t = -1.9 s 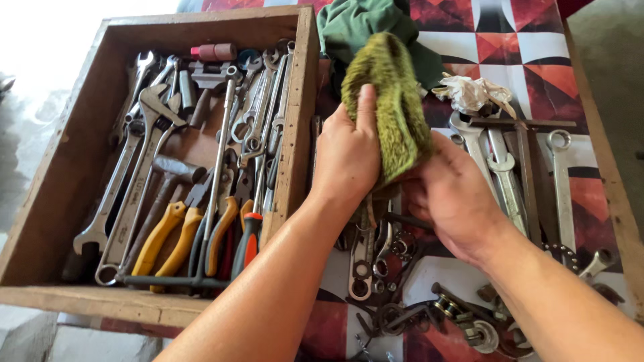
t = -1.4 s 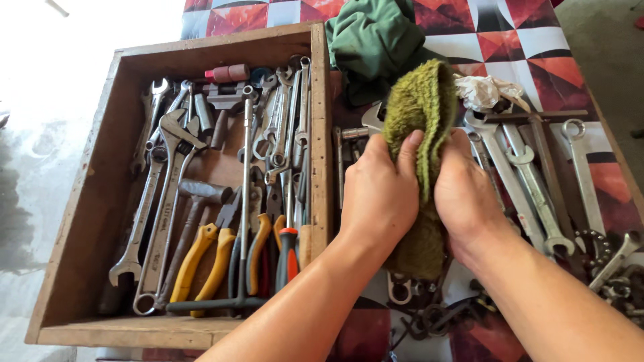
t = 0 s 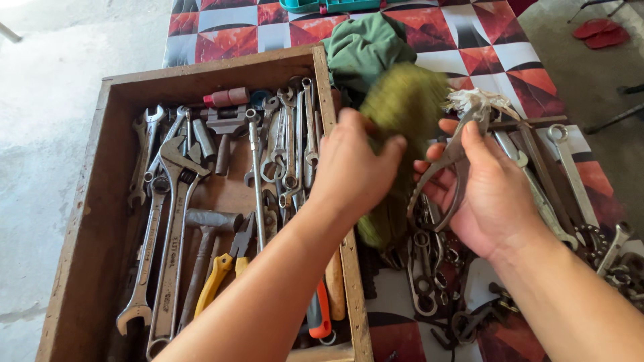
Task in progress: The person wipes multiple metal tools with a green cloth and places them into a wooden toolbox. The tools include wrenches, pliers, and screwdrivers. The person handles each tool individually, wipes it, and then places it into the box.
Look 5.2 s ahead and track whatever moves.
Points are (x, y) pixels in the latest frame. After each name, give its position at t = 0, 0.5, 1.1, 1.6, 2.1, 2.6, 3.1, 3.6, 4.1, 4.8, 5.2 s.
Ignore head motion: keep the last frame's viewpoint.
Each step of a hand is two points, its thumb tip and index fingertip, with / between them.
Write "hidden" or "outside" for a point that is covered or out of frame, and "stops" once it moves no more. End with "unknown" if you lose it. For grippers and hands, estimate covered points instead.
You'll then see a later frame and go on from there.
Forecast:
olive green fuzzy cloth: (401, 131) (447, 152) stops
silver slip-joint pliers: (451, 161) (381, 130) (233, 141) (218, 131) (222, 128) (218, 130) (218, 129) (249, 109) (279, 112) (276, 115) (276, 118)
left hand: (396, 139)/(366, 126) (370, 150)/(370, 151) (229, 161)/(235, 160) (210, 142)/(212, 145) (199, 153)/(195, 144) (186, 142)/(173, 139) (185, 167)/(168, 149) (244, 128)/(245, 127) (277, 127)/(272, 124) (274, 151)/(273, 135) (295, 136)/(300, 129)
right hand: (473, 127)/(446, 130) (390, 92)/(367, 97) (237, 153)/(220, 148) (227, 152)/(223, 135) (232, 144)/(232, 129) (233, 149)/(235, 137) (237, 143)/(236, 135) (265, 131)/(272, 125) (289, 139)/(294, 122) (291, 146)/(291, 135) (308, 137)/(308, 130)

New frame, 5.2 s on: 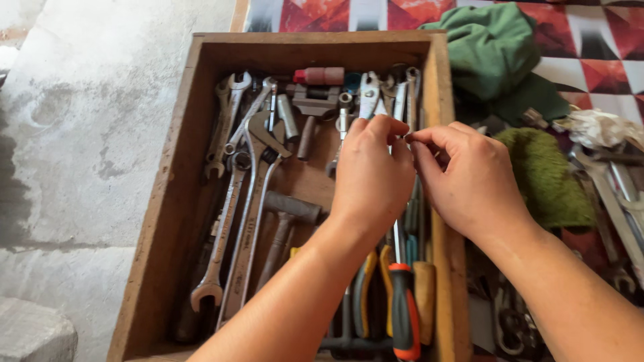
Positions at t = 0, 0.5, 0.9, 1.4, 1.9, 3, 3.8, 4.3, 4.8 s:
olive green fuzzy cloth: (543, 176) (504, 166) (482, 168) (464, 129) (472, 152) (501, 149) (466, 134) (480, 162) (483, 167)
short dark T-handle socket wrench: hidden hidden (527, 260) (527, 260) (563, 206) outside (604, 260) (555, 279) (608, 197)
left hand: (396, 139)/(400, 132) (545, 214)/(543, 153) (498, 210)/(506, 189) (515, 161)/(488, 156) (526, 176)/(524, 138) (570, 155)/(573, 170) (512, 108)/(484, 117) (536, 139)/(557, 155) (537, 146)/(559, 159)
right hand: (416, 144)/(415, 136) (550, 199)/(561, 179) (573, 243)/(576, 222) (556, 258)/(563, 236) (541, 262)/(548, 248) outside/(633, 202) outside/(618, 223) (572, 266)/(545, 256) (616, 212)/(592, 206)

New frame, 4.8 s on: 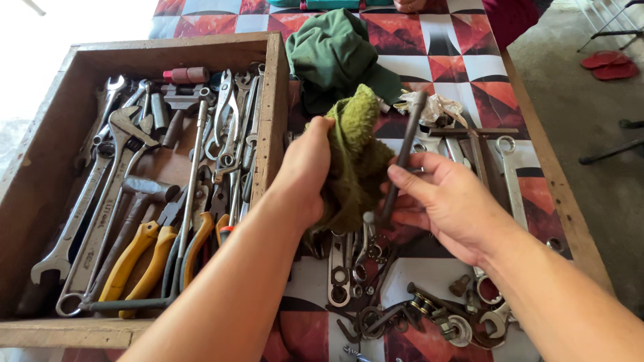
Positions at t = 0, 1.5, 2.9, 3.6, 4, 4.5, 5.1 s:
olive green fuzzy cloth: (352, 156) (339, 157) (335, 155) (348, 136) (335, 148) (330, 139) (334, 150)
short dark T-handle socket wrench: (401, 161) (411, 151) (413, 153) (416, 157) (399, 163) (423, 151) (414, 159)
left hand: (329, 118)/(357, 131) (340, 131)/(316, 134) (336, 126)/(336, 140) (360, 123)/(359, 119) (323, 108)/(337, 125) (319, 109)/(350, 119) (342, 140)/(326, 134)
right hand: (394, 170)/(388, 169) (391, 152)/(380, 152) (408, 147)/(391, 150) (401, 157)/(386, 152) (396, 161)/(384, 158) (422, 148)/(410, 147) (400, 163)/(389, 146)

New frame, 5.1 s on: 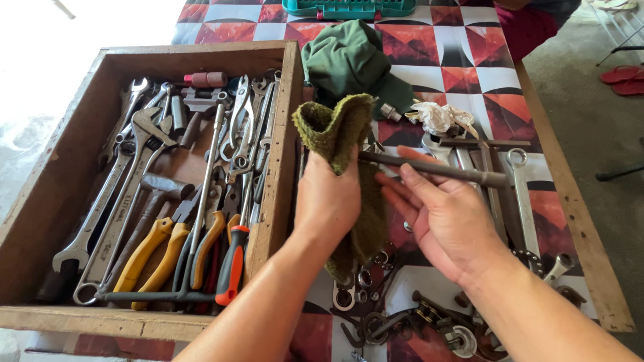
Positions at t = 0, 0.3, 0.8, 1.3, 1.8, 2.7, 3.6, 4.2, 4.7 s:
olive green fuzzy cloth: (344, 156) (332, 157) (338, 156) (345, 157) (349, 174) stops
short dark T-handle socket wrench: (423, 167) (399, 178) (385, 174) (431, 156) (369, 153) (139, 125) (131, 158) (148, 194) (146, 212)
left hand: (352, 146)/(337, 140) (343, 136)/(344, 139) (344, 123)/(353, 127) (357, 152)/(309, 152) (368, 161)/(363, 168) (210, 188)/(204, 171) (176, 165)/(179, 165) (184, 200)/(180, 198) (183, 221)/(178, 215)
right hand: (409, 171)/(398, 154) (464, 180)/(406, 167) (397, 199)/(386, 205) (439, 173)/(417, 174) (384, 165)/(372, 170) (204, 155)/(197, 150) (176, 186)/(177, 193) (190, 190)/(203, 195) (183, 184)/(190, 163)

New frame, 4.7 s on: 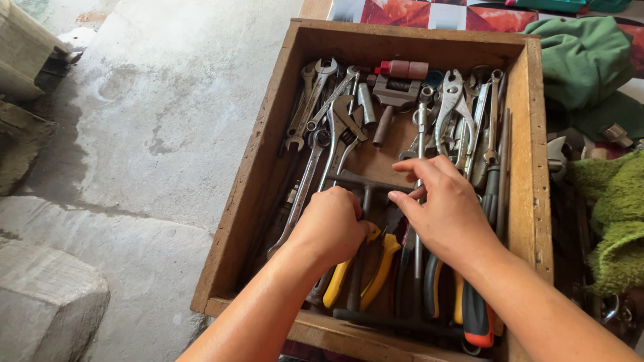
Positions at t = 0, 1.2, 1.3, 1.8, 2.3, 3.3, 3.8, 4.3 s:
olive green fuzzy cloth: (612, 216) (612, 216) (612, 216) (612, 216) (612, 216) (599, 209) outside outside
short dark T-handle socket wrench: (362, 226) (378, 221) (378, 220) (379, 219) (402, 193) (370, 247) stops
left hand: (372, 232)/(358, 222) (385, 247)/(352, 217) (385, 248)/(349, 217) (387, 241)/(347, 213) (375, 222)/(371, 213) (580, 212)/(571, 199) (638, 191)/(577, 149) outside/(641, 140)
right hand: (394, 196)/(397, 172) (398, 198)/(395, 186) (399, 198)/(395, 188) (403, 201)/(400, 188) (417, 198)/(413, 188) (591, 223)/(592, 178) outside outside

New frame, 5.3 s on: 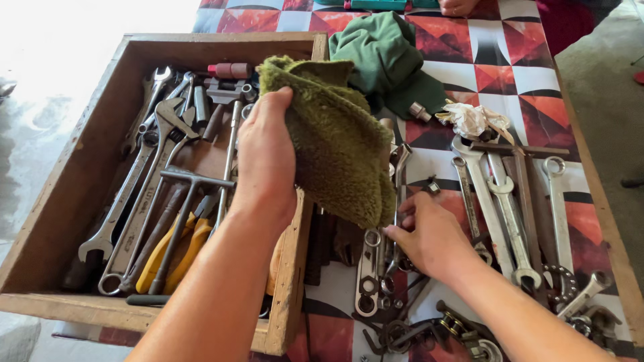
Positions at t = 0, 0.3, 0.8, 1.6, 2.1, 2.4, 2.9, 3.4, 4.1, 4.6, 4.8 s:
olive green fuzzy cloth: (334, 141) (321, 146) (332, 162) (356, 164) (368, 158) (371, 155) (374, 155) (375, 153) (378, 172) (372, 203) (375, 213)
left hand: (278, 93)/(301, 92) (285, 99)/(299, 104) (311, 122)/(305, 130) (362, 157)/(343, 146) (373, 177)/(355, 174) (378, 179)/(359, 173) (380, 176)/(362, 172) (382, 170)/(363, 170) (389, 166)/(367, 158) (382, 156)/(356, 169) (369, 151)/(366, 170)
right hand: (391, 232)/(409, 213) (396, 227)/(413, 212) (405, 222)/(410, 204) (396, 198)/(407, 181) (396, 204)/(404, 180) (398, 206)/(407, 189) (394, 200)/(409, 189) (397, 191)/(396, 190) (389, 184)/(379, 179) (384, 193)/(368, 187) (383, 193)/(366, 187)

